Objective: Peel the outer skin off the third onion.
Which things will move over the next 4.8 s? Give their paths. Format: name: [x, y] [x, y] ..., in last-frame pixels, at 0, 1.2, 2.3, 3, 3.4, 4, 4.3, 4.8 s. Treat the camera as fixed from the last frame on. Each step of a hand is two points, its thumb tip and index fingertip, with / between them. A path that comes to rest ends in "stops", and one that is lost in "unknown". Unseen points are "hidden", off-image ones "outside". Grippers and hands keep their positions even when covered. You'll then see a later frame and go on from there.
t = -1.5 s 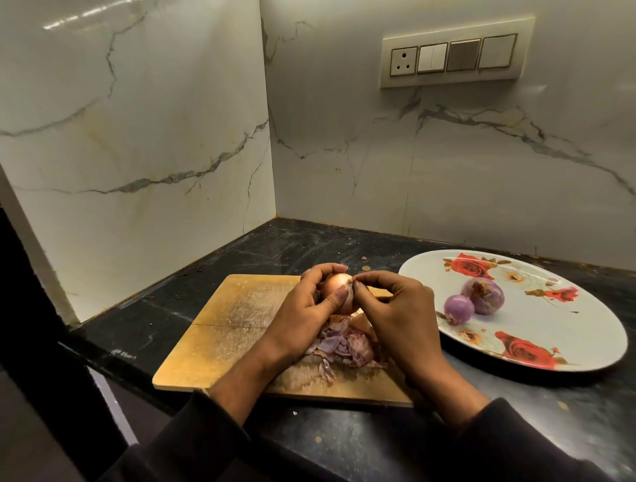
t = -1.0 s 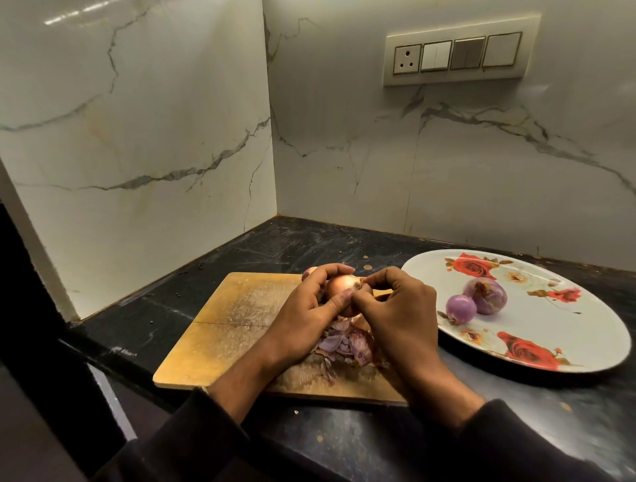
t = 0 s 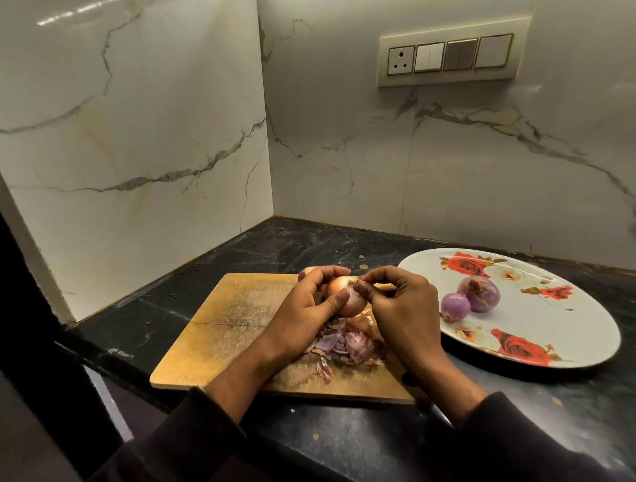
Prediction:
red onion with papery skin: [346, 295] [341, 297] [341, 297] [336, 285] [335, 289] [335, 287] [329, 283] [316, 273]
left hand: [346, 292]/[351, 272] [332, 281]/[350, 274] [331, 276]/[340, 273] [326, 271]/[340, 258] [324, 266]/[345, 264] [330, 273]/[336, 266] [324, 268]/[325, 263] [305, 258]/[309, 261]
right hand: [360, 282]/[355, 279] [346, 286]/[350, 281] [343, 287]/[345, 275] [354, 286]/[353, 272] [349, 290]/[346, 281] [348, 293]/[349, 290] [345, 295]/[343, 294] [323, 319]/[322, 318]

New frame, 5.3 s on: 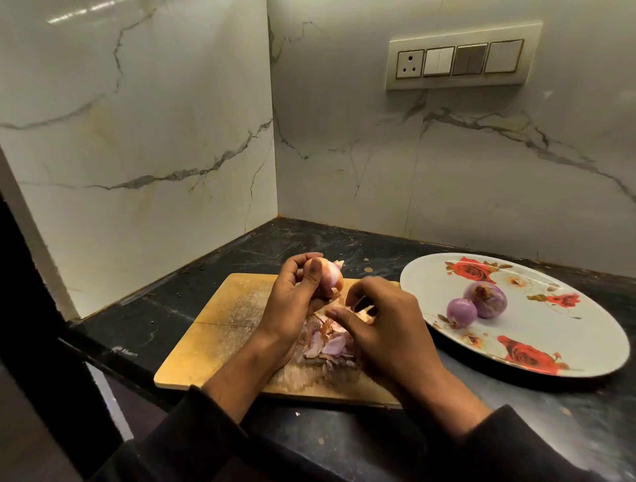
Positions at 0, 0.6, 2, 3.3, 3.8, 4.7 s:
red onion with papery skin: [325, 277] [327, 277] [345, 289] [344, 284] stops
left hand: [316, 262]/[322, 259] [319, 264]/[320, 257] [358, 305]/[351, 267] [355, 304]/[346, 263] [352, 299]/[345, 262] [344, 288]/[344, 259]
right hand: [327, 311]/[345, 306] [339, 312]/[333, 296] [364, 288]/[362, 280] [369, 277]/[368, 282] [376, 273]/[364, 278] [377, 275]/[374, 280]

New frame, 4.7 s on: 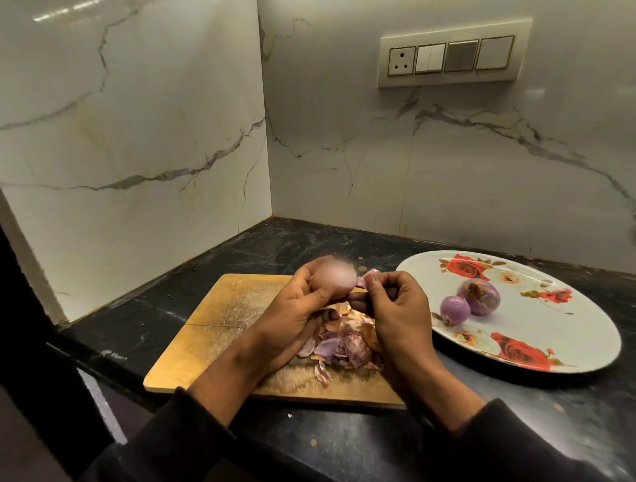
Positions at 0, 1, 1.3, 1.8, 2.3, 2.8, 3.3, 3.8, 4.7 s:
left hand: [336, 287]/[336, 258] [320, 273]/[329, 264] [324, 273]/[338, 273] [310, 264]/[330, 271] [321, 268]/[337, 273] [333, 277]/[337, 273] [327, 273]/[338, 277] [318, 265]/[339, 272] [330, 275]/[339, 277]
right hand: [370, 274]/[366, 278] [343, 283]/[347, 280] [349, 289]/[349, 281] [342, 307]/[334, 307] [334, 292]/[341, 276] [351, 285]/[350, 278] [353, 297]/[348, 293] [340, 300]/[336, 298] [342, 288]/[346, 273]

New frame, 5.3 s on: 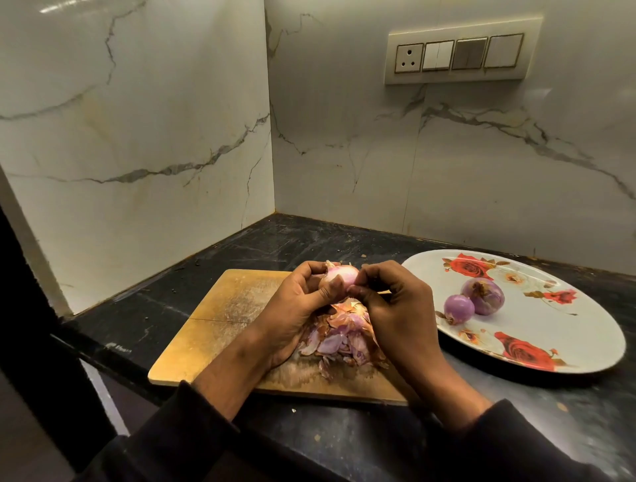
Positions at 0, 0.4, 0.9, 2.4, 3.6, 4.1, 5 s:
left hand: [341, 281]/[339, 268] [341, 283]/[339, 267] [344, 283]/[337, 272] [334, 267]/[351, 279] [337, 277]/[345, 262] [342, 281]/[344, 266] [346, 289]/[347, 265]
right hand: [353, 290]/[353, 280] [355, 286]/[356, 275] [360, 290]/[356, 285] [362, 289]/[356, 284] [344, 294]/[357, 274] [357, 292]/[354, 284] [370, 291]/[361, 283]

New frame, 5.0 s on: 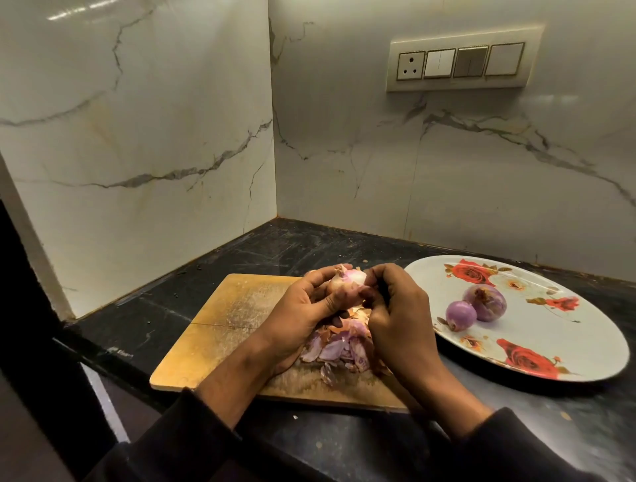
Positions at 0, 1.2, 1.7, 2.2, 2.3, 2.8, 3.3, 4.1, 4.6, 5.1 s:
red onion with papery skin: [348, 285] [337, 277] [336, 279] [333, 278] [331, 276] [334, 279] [354, 282] [355, 288] [351, 281] [349, 282]
left hand: [348, 295]/[349, 270] [315, 260]/[345, 275] [326, 269]/[340, 271] [321, 259]/[335, 267] [314, 261]/[329, 270] [319, 268]/[332, 267] [341, 288]/[341, 264] [335, 282]/[335, 256] [327, 276]/[330, 258] [326, 280]/[325, 261]
right hand: [372, 297]/[363, 289] [344, 304]/[343, 304] [338, 298]/[349, 282] [344, 310]/[333, 308] [340, 315]/[321, 304] [340, 300]/[355, 317] [361, 282]/[357, 268] [344, 288]/[359, 287] [342, 289]/[356, 278] [336, 294]/[356, 276]

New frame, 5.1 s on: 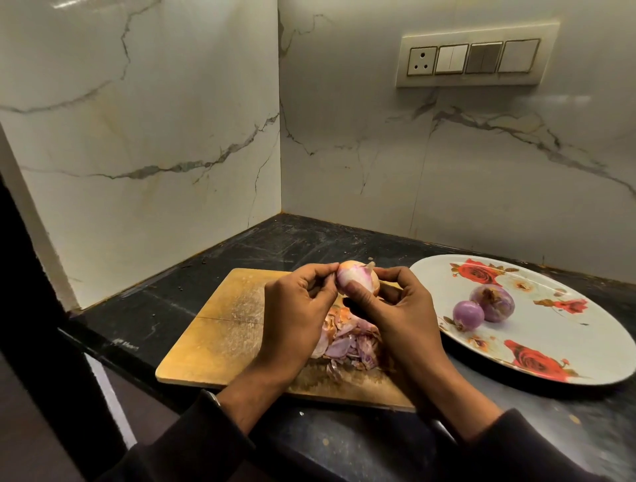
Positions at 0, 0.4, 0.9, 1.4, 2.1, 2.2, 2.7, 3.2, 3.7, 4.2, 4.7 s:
left hand: [333, 277]/[333, 257] [338, 276]/[336, 256] [334, 277]/[336, 260] [331, 276]/[333, 268] [331, 268]/[334, 256] [338, 273]/[339, 258] [343, 283]/[343, 258] [336, 276]/[340, 259] [331, 271]/[335, 266] [344, 276]/[342, 261] [321, 268]/[328, 266]
right hand: [345, 291]/[364, 274] [355, 285]/[369, 273] [348, 291]/[363, 276] [353, 285]/[364, 272] [365, 276]/[360, 266] [365, 281]/[362, 261] [357, 291]/[368, 259] [350, 296]/[364, 260] [346, 301]/[357, 264] [349, 296]/[366, 255] [342, 309]/[353, 262]

